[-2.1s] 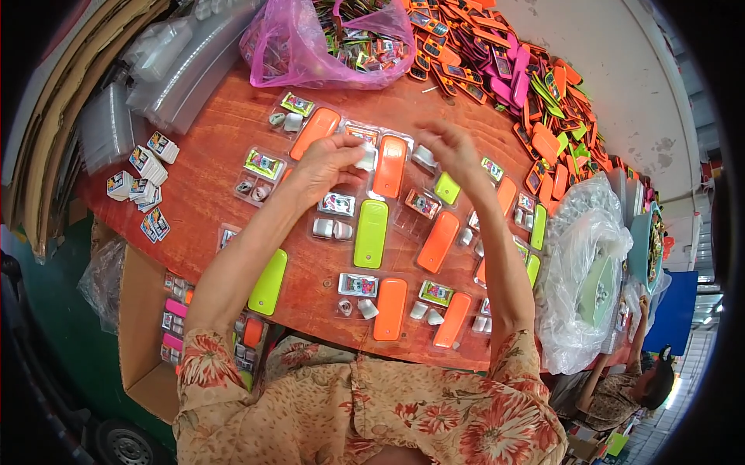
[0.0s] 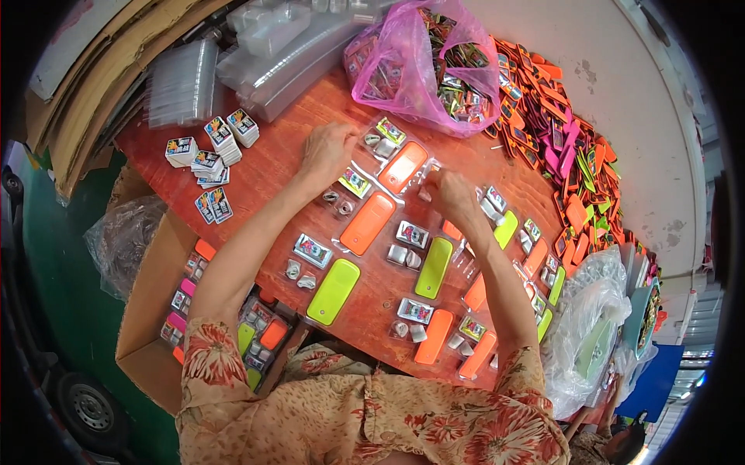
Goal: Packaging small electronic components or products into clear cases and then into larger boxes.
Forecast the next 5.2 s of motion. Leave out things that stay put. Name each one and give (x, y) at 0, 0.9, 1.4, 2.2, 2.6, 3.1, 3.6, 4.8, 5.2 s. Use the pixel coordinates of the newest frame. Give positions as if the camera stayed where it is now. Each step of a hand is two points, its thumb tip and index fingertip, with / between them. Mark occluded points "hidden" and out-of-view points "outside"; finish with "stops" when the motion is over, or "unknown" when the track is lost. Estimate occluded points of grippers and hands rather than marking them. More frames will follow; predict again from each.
left hand: (357, 139)/(356, 135) (367, 136)/(368, 133) (365, 140)/(369, 137) (346, 135)/(352, 131) (315, 171)/(321, 163) (327, 191)/(331, 186) (330, 196)/(334, 190) (335, 191)/(332, 173) (335, 189)/(331, 170)
right hand: (429, 187)/(433, 189) (378, 144)/(379, 134) (379, 151)/(376, 148) (357, 208)/(357, 202) (366, 194)/(369, 197) (366, 218)/(363, 209) (365, 220)/(362, 214) (355, 196)/(360, 195) (350, 211)/(352, 206)

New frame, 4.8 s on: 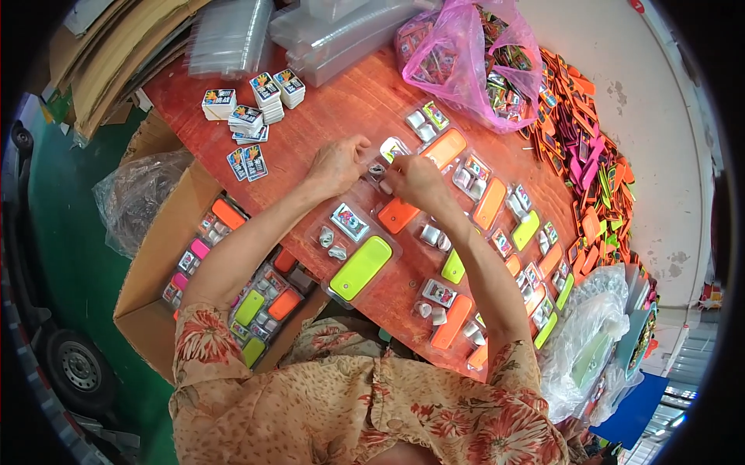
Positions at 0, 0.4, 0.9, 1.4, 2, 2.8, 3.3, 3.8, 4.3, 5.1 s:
left hand: (371, 167)/(368, 149) (370, 165)/(367, 145) (380, 171)/(375, 155) (382, 175)/(375, 152) (382, 173)/(370, 151) (392, 168)/(393, 161) (417, 241)/(415, 239) (419, 232)/(420, 227) (392, 276)/(396, 268) (402, 312)/(415, 298)
right hand: (391, 174)/(395, 175) (384, 189)/(386, 184) (397, 177)/(387, 172) (400, 186)/(400, 185) (427, 178)/(423, 173) (438, 227)/(436, 225) (439, 240)/(440, 241) (443, 285)/(446, 283) (415, 318)/(415, 305) (438, 309)/(441, 306)

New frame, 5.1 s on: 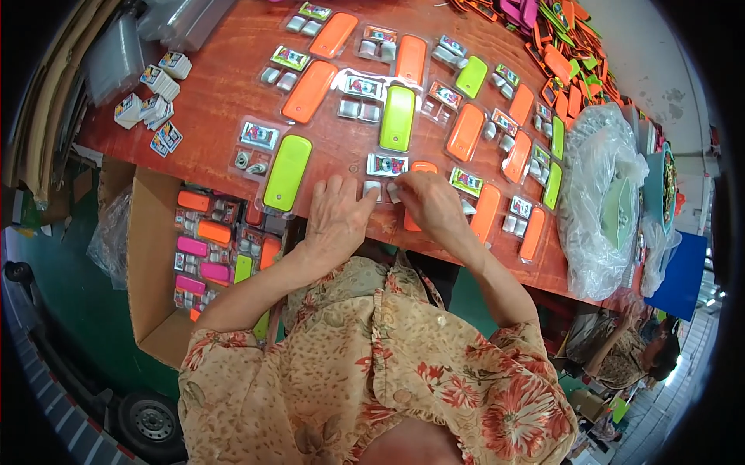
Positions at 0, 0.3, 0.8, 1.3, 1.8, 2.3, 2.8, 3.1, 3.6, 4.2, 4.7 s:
small white wrapped piece: (242, 160) (242, 160) (242, 160) (242, 160) (242, 160) (242, 160) (236, 175) hidden hidden hidden (240, 164)
left hand: (365, 211)/(373, 191) (365, 211)/(373, 191) (376, 206)/(379, 195) (384, 197)/(384, 198) (371, 223)/(370, 205) (255, 194)/(247, 178) (250, 182)/(239, 162) (243, 183)/(231, 162) (246, 182)/(233, 163) (227, 178)/(218, 164) (249, 187)/(253, 171)
right hand: (403, 193)/(407, 190) (401, 197)/(400, 190) (399, 193)/(404, 189) (406, 195)/(409, 195) (280, 173)/(275, 160) (286, 158)/(282, 149) (260, 180)/(251, 166) (251, 190)/(247, 183) (258, 178)/(253, 172) (235, 192)/(238, 187) (454, 224)/(456, 206)

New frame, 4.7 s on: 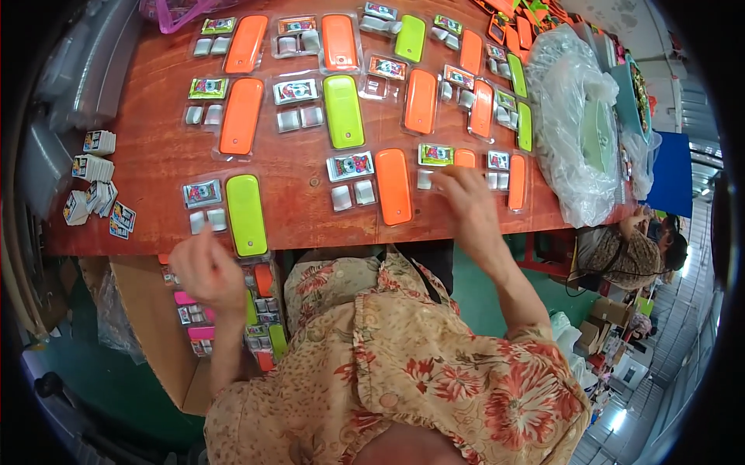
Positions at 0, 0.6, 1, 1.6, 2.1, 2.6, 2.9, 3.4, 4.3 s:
left hand: (217, 238)/(214, 222) (412, 192)/(414, 178) (406, 193)/(406, 177) (411, 192)/(410, 179) (414, 191)/(412, 182) (416, 192)/(412, 189) (433, 145)/(432, 135) (438, 107)/(431, 102) (367, 44)/(369, 34)
right hand: (435, 200)/(432, 183) (435, 193)/(435, 183) (428, 207)/(426, 188) (440, 191)/(443, 186) (433, 183)/(436, 179) (456, 128)/(453, 122) (455, 97)/(456, 95) (454, 101)/(450, 99) (386, 39)/(388, 31)

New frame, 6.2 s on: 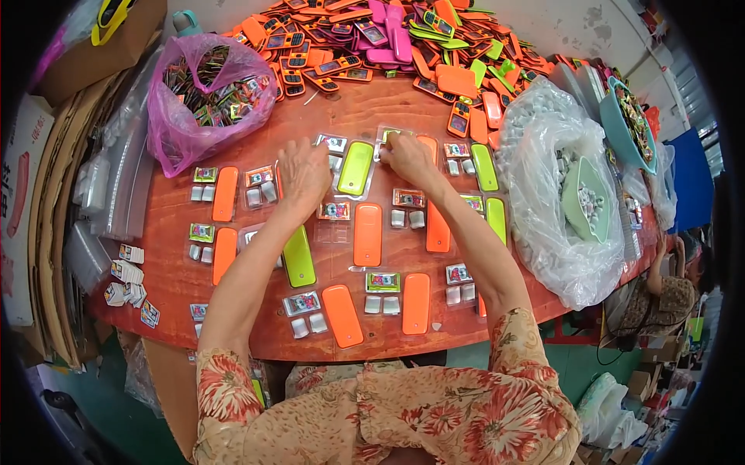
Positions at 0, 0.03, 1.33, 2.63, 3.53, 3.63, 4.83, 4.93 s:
small white wrapped piece: hidden hidden hidden hidden (599, 175) (590, 174) (326, 230) (326, 230)
left hand: (323, 159)/(324, 156) (329, 159)/(330, 155) (370, 162)/(375, 161) (356, 150)/(358, 144) (213, 207)/(214, 199) (235, 215)/(235, 207) (313, 250)/(316, 240) (323, 243)/(327, 231)
right hand: (383, 152)/(392, 146) (383, 152)/(392, 147) (594, 192)/(593, 189) (591, 202)/(591, 202) (601, 180)/(599, 179) (592, 179)/(588, 177) (361, 219)/(351, 208) (362, 218)/(349, 208)

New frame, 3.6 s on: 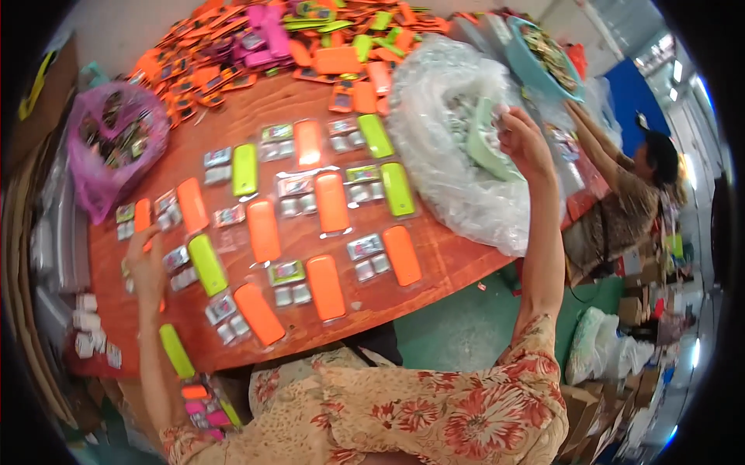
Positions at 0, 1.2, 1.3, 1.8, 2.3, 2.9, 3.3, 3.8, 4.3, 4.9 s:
small white wrapped piece: (501, 113) (229, 234) stops
left hand: (158, 239)/(158, 232) (227, 256)/(229, 245) (236, 247)/(238, 235) (246, 243)/(241, 238) (244, 243)/(244, 243) (248, 234)/(250, 233) (180, 227)/(181, 219) (186, 223)/(185, 222) (172, 212)/(173, 210) (195, 337)/(190, 328)
right hand: (503, 117)/(500, 116) (265, 215)/(255, 206) (265, 214)/(253, 207) (275, 228)/(260, 224) (266, 219)/(265, 217) (224, 203)/(229, 196) (200, 197)/(199, 195) (200, 203)/(200, 204) (203, 193)/(204, 182) (252, 295)/(245, 291)

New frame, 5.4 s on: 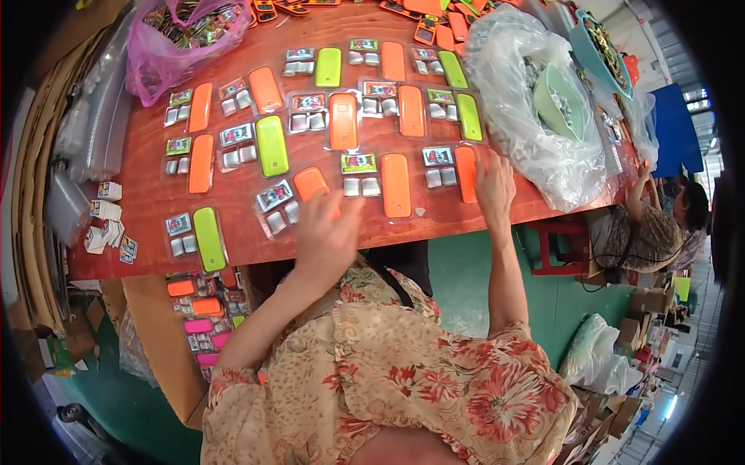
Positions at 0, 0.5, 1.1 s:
clear blister pack with orange toy phone and blue card: (454, 172) (463, 184) (404, 186)
left hand: (352, 222)/(357, 203) (406, 213)/(408, 191) (390, 173)/(362, 140)
right hand: (479, 162)/(488, 155) (494, 180)/(491, 188) (436, 173)/(434, 178)

